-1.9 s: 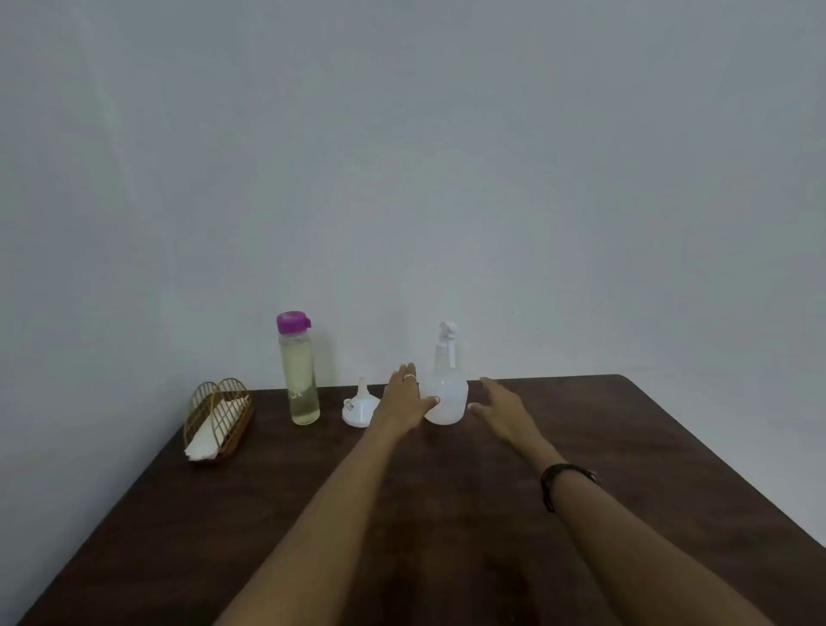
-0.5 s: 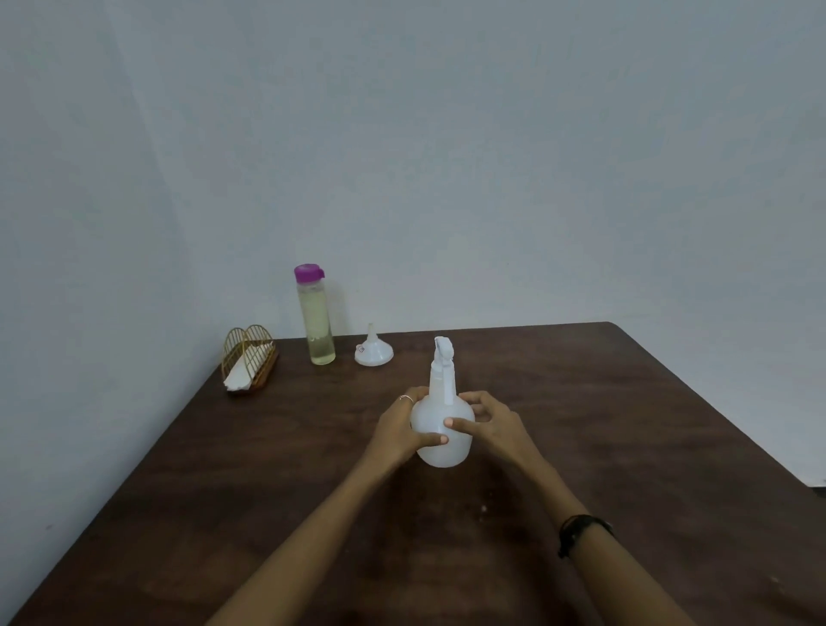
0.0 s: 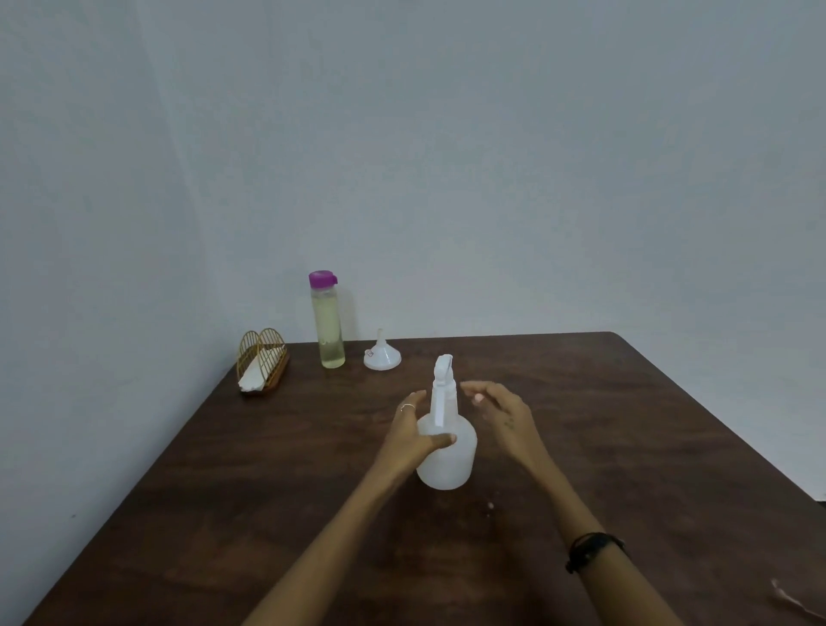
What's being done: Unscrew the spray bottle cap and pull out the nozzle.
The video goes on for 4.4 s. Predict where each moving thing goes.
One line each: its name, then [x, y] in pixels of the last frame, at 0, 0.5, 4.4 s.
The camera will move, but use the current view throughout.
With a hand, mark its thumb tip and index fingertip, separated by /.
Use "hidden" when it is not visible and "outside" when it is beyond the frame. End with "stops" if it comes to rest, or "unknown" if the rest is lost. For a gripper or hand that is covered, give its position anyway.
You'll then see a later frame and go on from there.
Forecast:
translucent white spray bottle body: [447, 447] hidden [446, 476]
right hand: [475, 393]/[463, 385] [433, 402]/[442, 385] [422, 404]/[431, 383]

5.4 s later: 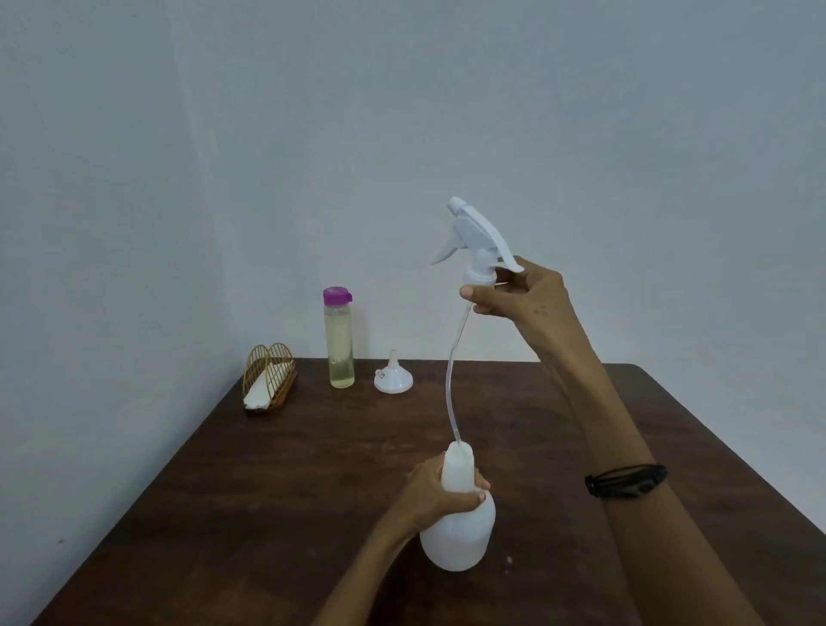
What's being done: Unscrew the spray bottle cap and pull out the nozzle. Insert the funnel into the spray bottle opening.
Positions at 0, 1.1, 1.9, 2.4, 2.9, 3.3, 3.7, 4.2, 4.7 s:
white trigger spray nozzle with tube: [479, 243] [528, 438] [519, 533] stops
white plastic funnel: [394, 377] [394, 377] [394, 377] [394, 377] [394, 377] [396, 375] [401, 369] [422, 339] [451, 373]
left hand: [490, 496]/[481, 476] [488, 496]/[487, 485] [488, 497]/[486, 485] [436, 429]/[448, 431] [390, 386]/[383, 378] [393, 379]/[391, 363] [396, 362]/[397, 354] [416, 343]/[403, 328] [443, 356]/[434, 345]
right hand: [462, 291]/[470, 270] [516, 445]/[524, 437] [560, 546]/[512, 505] [478, 431]/[464, 426] [412, 385]/[416, 377] [401, 381]/[402, 366] [402, 368]/[406, 354] [442, 347]/[446, 330] [479, 370]/[477, 355]

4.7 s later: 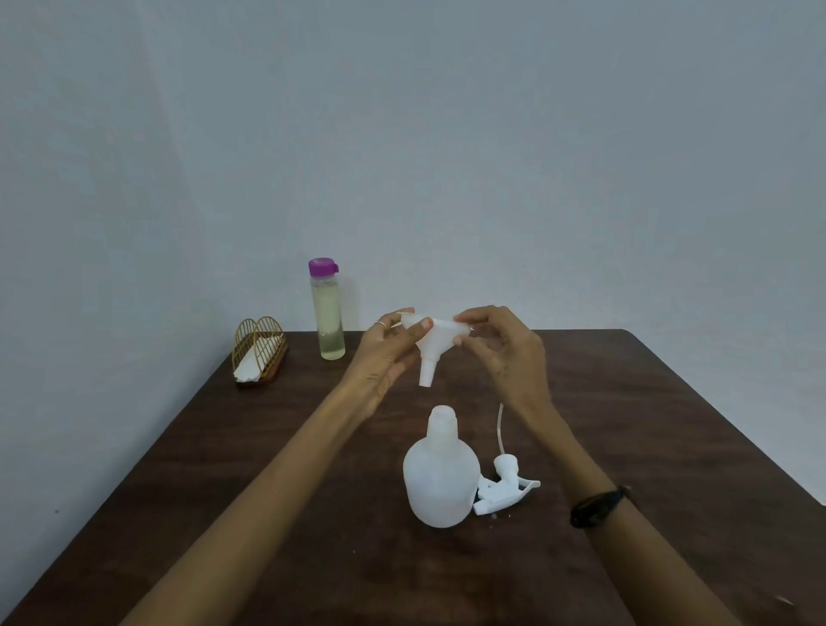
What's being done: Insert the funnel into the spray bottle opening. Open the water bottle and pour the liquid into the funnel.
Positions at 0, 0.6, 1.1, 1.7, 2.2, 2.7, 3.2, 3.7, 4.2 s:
white plastic funnel: [434, 338] [440, 342] [442, 364] [443, 387] stops
left hand: [426, 322]/[418, 312] [419, 337]/[425, 319] [423, 373]/[422, 348] [425, 401]/[423, 372] [433, 408]/[425, 373] [428, 429]/[405, 396] [329, 439]/[336, 424] [315, 326]/[307, 321] [340, 321]/[326, 315]
right hand: [461, 335]/[460, 320] [442, 351]/[462, 307] [447, 392]/[453, 346] [451, 419]/[457, 371] [449, 419]/[454, 365] [447, 438]/[492, 397] [324, 428]/[320, 416] [321, 327]/[347, 314] [323, 323]/[336, 314]

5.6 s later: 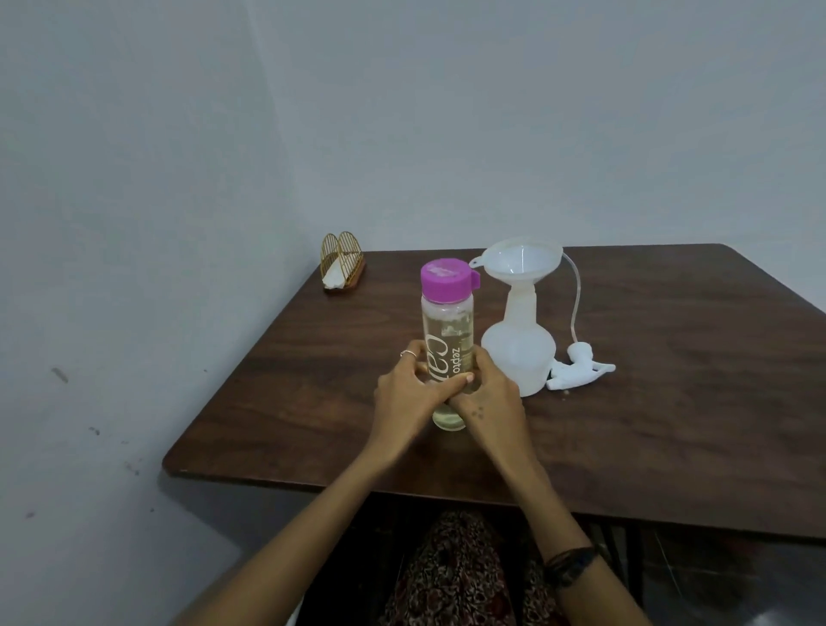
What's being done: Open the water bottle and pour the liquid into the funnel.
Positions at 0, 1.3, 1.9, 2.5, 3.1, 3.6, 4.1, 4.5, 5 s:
clear water bottle with lettering: [449, 359] [470, 365] [477, 375] [475, 376] [476, 377] [475, 378] [473, 378] [474, 373] [471, 368]
purple bottle cap: [448, 279] [471, 273] [477, 285] [476, 283] [478, 281] [478, 277] [479, 279] [501, 256] [568, 369]
left hand: [472, 375]/[443, 349] [498, 394]/[472, 359] [497, 409]/[492, 375] [494, 412]/[488, 376] [495, 412]/[487, 375] [495, 412]/[487, 374] [493, 415]/[489, 369] [492, 416]/[485, 381] [495, 415]/[483, 379]
right hand: [437, 384]/[450, 347] [446, 295]/[459, 253] [497, 302]/[514, 263] [485, 306]/[519, 254] [489, 305]/[517, 252] [449, 307]/[488, 237] [441, 313]/[486, 241] [493, 285]/[520, 228] [548, 384]/[568, 364]

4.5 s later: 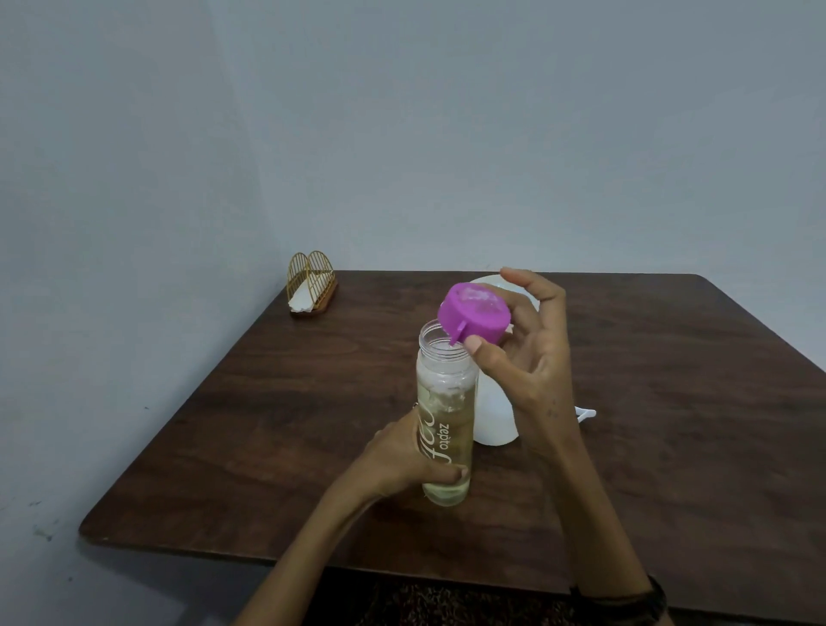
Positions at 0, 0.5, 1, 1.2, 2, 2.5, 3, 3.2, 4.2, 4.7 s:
translucent white spray bottle body: [496, 404] [496, 404] [496, 404] [496, 404] [496, 404] [508, 395] [447, 382] [427, 376] [404, 370] [404, 371]
white plastic funnel: [499, 287] [499, 287] [499, 287] [499, 287] [499, 287] [501, 300] [443, 292] [414, 287] [397, 288] [396, 289]
clear water bottle with lettering: [447, 419] [443, 415] [442, 415] [441, 414] [527, 420] [568, 398] [538, 354] [527, 331] [488, 311] [485, 297]
purple bottle cap: [474, 314] [548, 428] [550, 452] stops
left hand: [464, 473]/[458, 428] [468, 473]/[456, 425] [468, 472]/[456, 425] [468, 479]/[455, 429] [515, 377]/[474, 328] [525, 336]/[498, 345] [462, 324]/[443, 335] [436, 320]/[417, 342] [418, 318]/[411, 318] [417, 318]/[408, 314]
right hand: [465, 342]/[497, 275] [526, 441]/[549, 419] [538, 472]/[552, 461] [527, 447]/[540, 430] [490, 457]/[517, 401] [531, 433]/[557, 380] [506, 395]/[537, 333] [502, 372]/[526, 307] [481, 344]/[488, 287] [495, 332]/[495, 273]

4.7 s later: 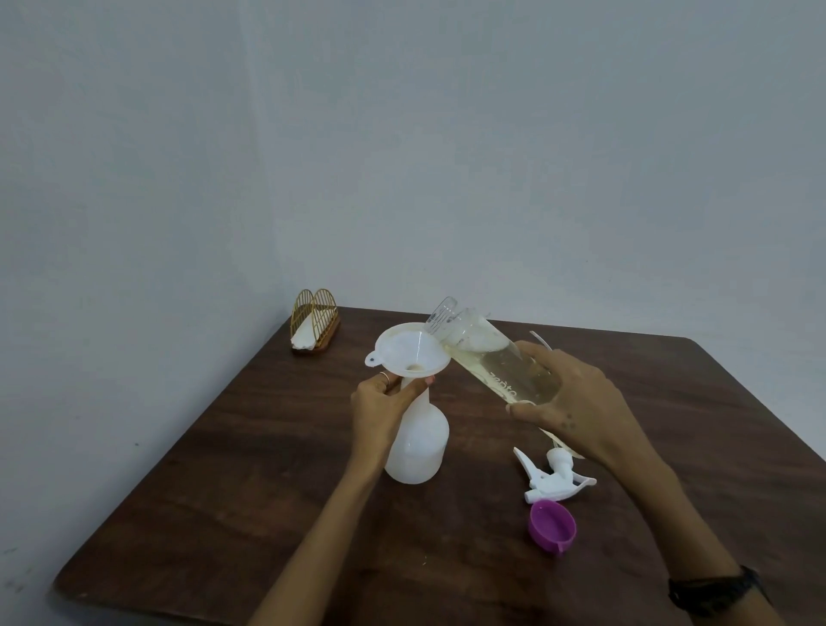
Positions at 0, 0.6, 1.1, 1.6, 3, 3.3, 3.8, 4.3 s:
right hand: [506, 400]/[507, 340] [511, 395]/[508, 335] [514, 397]/[511, 331] [513, 397]/[511, 332] [518, 388]/[513, 320] [518, 386]/[514, 316] [518, 380]/[514, 312] [517, 380]/[513, 309]

